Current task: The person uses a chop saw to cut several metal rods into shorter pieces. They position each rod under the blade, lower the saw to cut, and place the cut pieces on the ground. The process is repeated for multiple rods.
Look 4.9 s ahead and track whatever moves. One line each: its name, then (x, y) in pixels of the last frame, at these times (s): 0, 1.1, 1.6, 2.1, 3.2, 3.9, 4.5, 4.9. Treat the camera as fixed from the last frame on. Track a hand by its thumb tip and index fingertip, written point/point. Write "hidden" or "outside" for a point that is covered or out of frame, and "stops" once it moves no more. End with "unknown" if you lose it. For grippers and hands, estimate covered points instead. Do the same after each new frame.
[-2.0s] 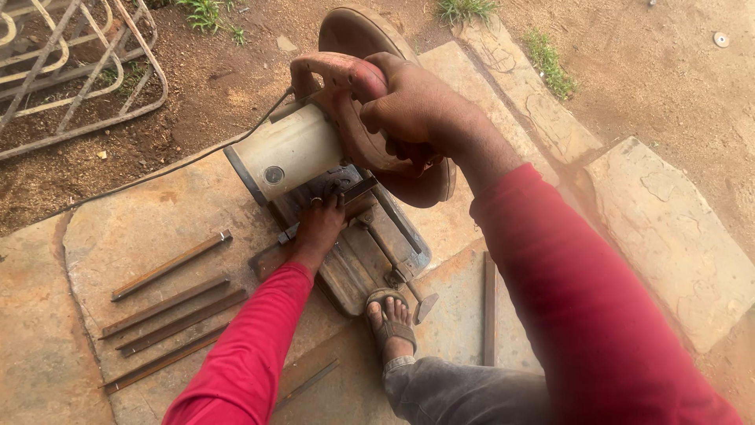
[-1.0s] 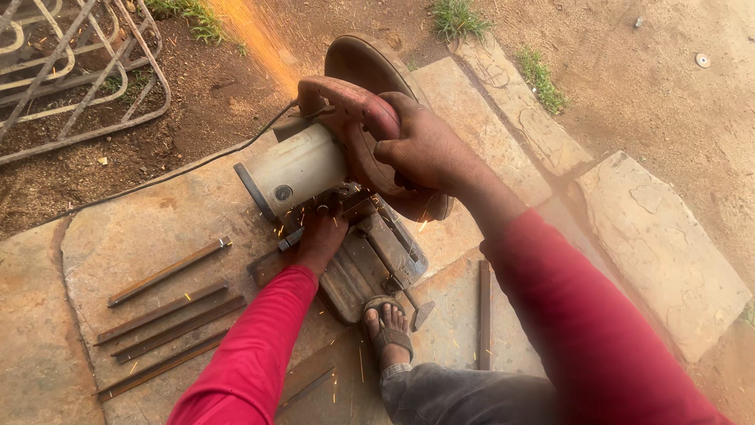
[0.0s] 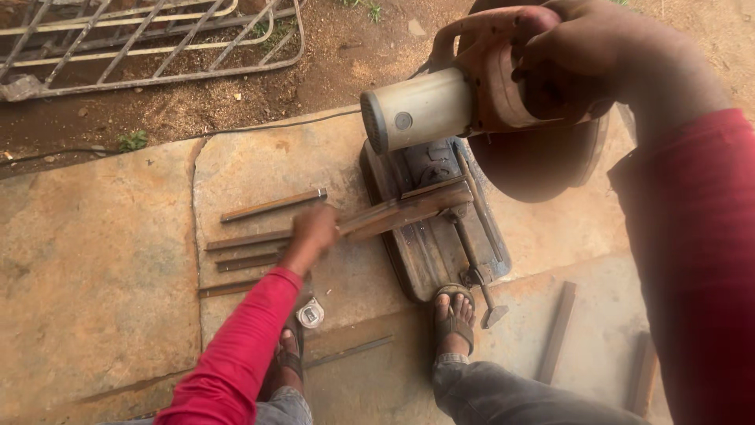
chop saw with red handle: (495, 94) (499, 82) (506, 84) (514, 88) (514, 101) (514, 110) (518, 113) (520, 116)
rusty angle iron rod: (336, 227) (270, 216) stops
rusty angle iron rod: (260, 238) (262, 243) (373, 208) (411, 192) stops
left hand: (337, 229)/(338, 223) (253, 244)/(260, 234) (376, 216)/(382, 206) (418, 201)/(420, 197) (434, 196)/(431, 193) (431, 195)/(431, 194) (433, 189)/(432, 188) (436, 188)/(435, 183)
right hand: (527, 62)/(529, 51) (553, 42)/(562, 45) (540, 34)/(548, 59) (535, 36)/(544, 63) (549, 93)/(552, 103) (551, 107)/(551, 111) (548, 119)/(554, 51) (552, 129)/(558, 62)

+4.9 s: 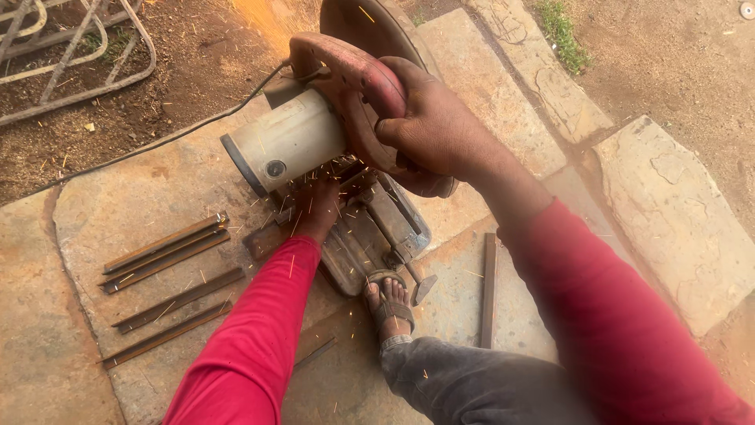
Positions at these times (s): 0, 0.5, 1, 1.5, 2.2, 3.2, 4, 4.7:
chop saw with red handle: (356, 120) (357, 122) (353, 116) (335, 65) (332, 61) (343, 88) (345, 96) (345, 89)
right hand: (386, 129)/(377, 59) (390, 136)/(382, 69) (389, 135)/(381, 65) (338, 18)/outside (337, 7)/outside (368, 77)/(354, 9) (377, 97)/(366, 27) (374, 81)/(368, 19)

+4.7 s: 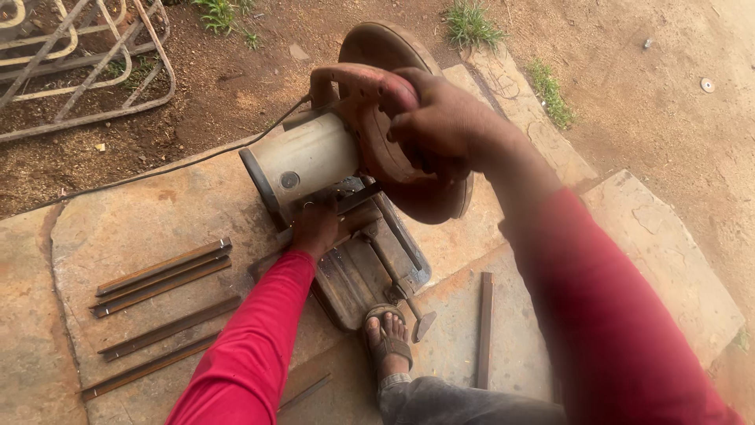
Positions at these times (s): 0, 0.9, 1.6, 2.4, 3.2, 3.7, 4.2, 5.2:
chop saw with red handle: (369, 138) (366, 123) (366, 122) (371, 127) (376, 140) (378, 141) (379, 139) (381, 152)
rusty angle iron rod: (324, 218) (302, 266) (319, 234) (320, 238) (332, 222) (331, 222) (334, 222) (336, 225)
left hand: (331, 213)/(329, 205) (311, 260)/(317, 266) (327, 225)/(337, 241) (324, 244)/(324, 231) (331, 217)/(332, 219) (334, 212)/(333, 212) (334, 215)/(335, 216) (336, 199)/(333, 197)
right hand: (398, 135)/(393, 81) (377, 92)/(367, 53) (376, 92)/(369, 60) (383, 96)/(375, 69) (395, 130)/(387, 78) (402, 138)/(389, 76) (404, 134)/(393, 80) (409, 163)/(407, 100)

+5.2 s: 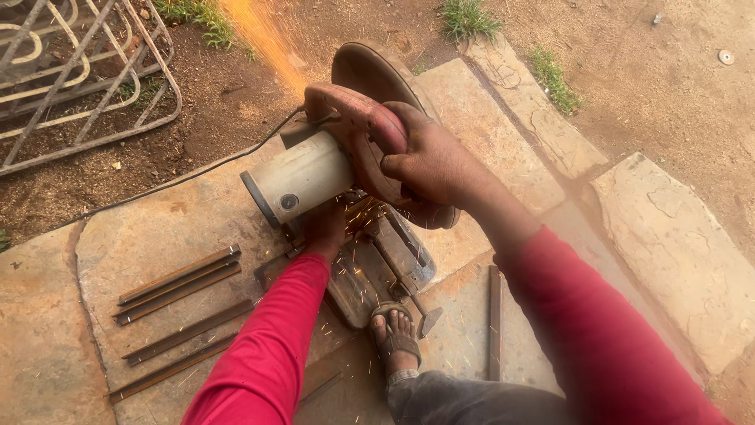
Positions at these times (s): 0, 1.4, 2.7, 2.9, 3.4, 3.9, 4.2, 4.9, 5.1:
chop saw with red handle: (362, 156) (348, 118) (350, 123) (350, 123) (353, 128) (359, 142) (359, 144) stops
left hand: (336, 202)/(333, 200) (344, 227)/(342, 230) (334, 217)/(332, 206) (341, 222)/(340, 215) (344, 220)/(346, 203) (343, 218)/(346, 203) (341, 218)/(344, 197) (344, 220)/(346, 198) (348, 219)/(346, 201)
right hand: (388, 165)/(384, 104) (353, 81)/(348, 66) (355, 91)/(348, 64) (354, 90)/(346, 64) (367, 110)/(354, 71) (380, 143)/(372, 78) (385, 148)/(377, 86) (388, 158)/(383, 96) (390, 159)/(385, 98)

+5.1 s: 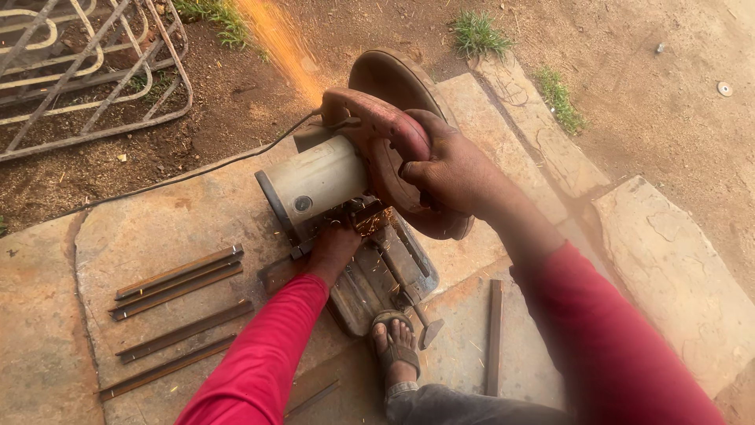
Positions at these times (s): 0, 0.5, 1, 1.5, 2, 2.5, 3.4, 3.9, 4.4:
chop saw with red handle: (376, 161) (374, 149) (368, 128) (372, 125) (378, 122) (375, 124) (384, 117) (363, 126) (360, 134)
rusty angle iron rod: (340, 229) (340, 228) (306, 247) (171, 275) (183, 298) stops
rusty angle iron rod: (185, 332) (185, 332) (185, 332) (185, 332) (180, 329) (190, 306) (307, 248) (318, 237) (330, 231)
left hand: (351, 227)/(351, 209) (358, 230)/(352, 208) (301, 253)/(303, 247) (170, 276)/(179, 267) (188, 335)/(184, 321) (190, 309)/(192, 305) (306, 248)/(308, 242) (318, 234)/(307, 220) (320, 231)/(308, 223)
right hand: (405, 173)/(403, 113) (397, 144)/(392, 91) (385, 90)/(379, 75) (399, 85)/(400, 87) (405, 92)/(409, 108) (413, 92)/(416, 101) (417, 83)/(417, 95) (390, 86)/(397, 103) (354, 84)/(357, 60)

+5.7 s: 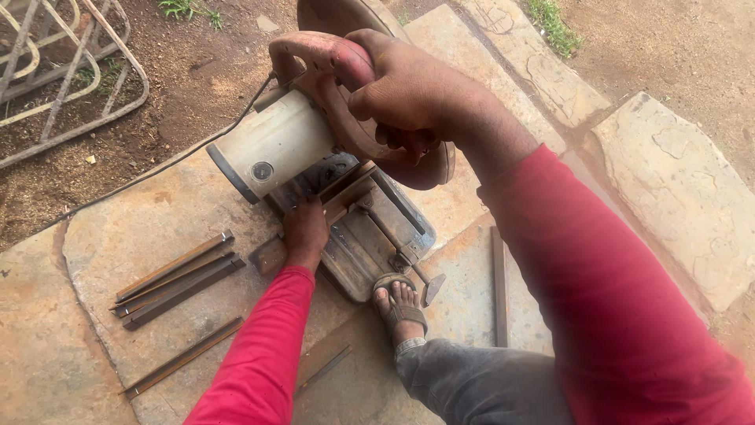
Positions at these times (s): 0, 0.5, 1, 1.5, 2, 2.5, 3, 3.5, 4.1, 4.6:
chop saw with red handle: (336, 112) (338, 114) (341, 120) (344, 118) (347, 118) (342, 119) (319, 69) (315, 63) (320, 69) (322, 77)
rusty angle iron rod: (328, 197) (327, 200) (320, 204) (326, 197) (326, 195) (323, 197) (330, 189) (321, 192) (320, 182) (321, 183)
left hand: (324, 212)/(315, 206) (324, 209)/(314, 205) (331, 212)/(318, 208) (336, 207)/(321, 187) (327, 207)/(314, 191) (334, 205)/(319, 189) (317, 203)/(317, 183) (328, 190)/(322, 183) (324, 182)/(313, 173) (332, 181)/(311, 170)
right hand: (354, 107)/(341, 48) (354, 105)/(340, 51) (352, 112)/(350, 43) (346, 115)/(349, 57) (350, 116)/(355, 56) (376, 133)/(363, 62) (319, 13)/outside (315, 9)/outside (332, 39)/outside (343, 56)/outside

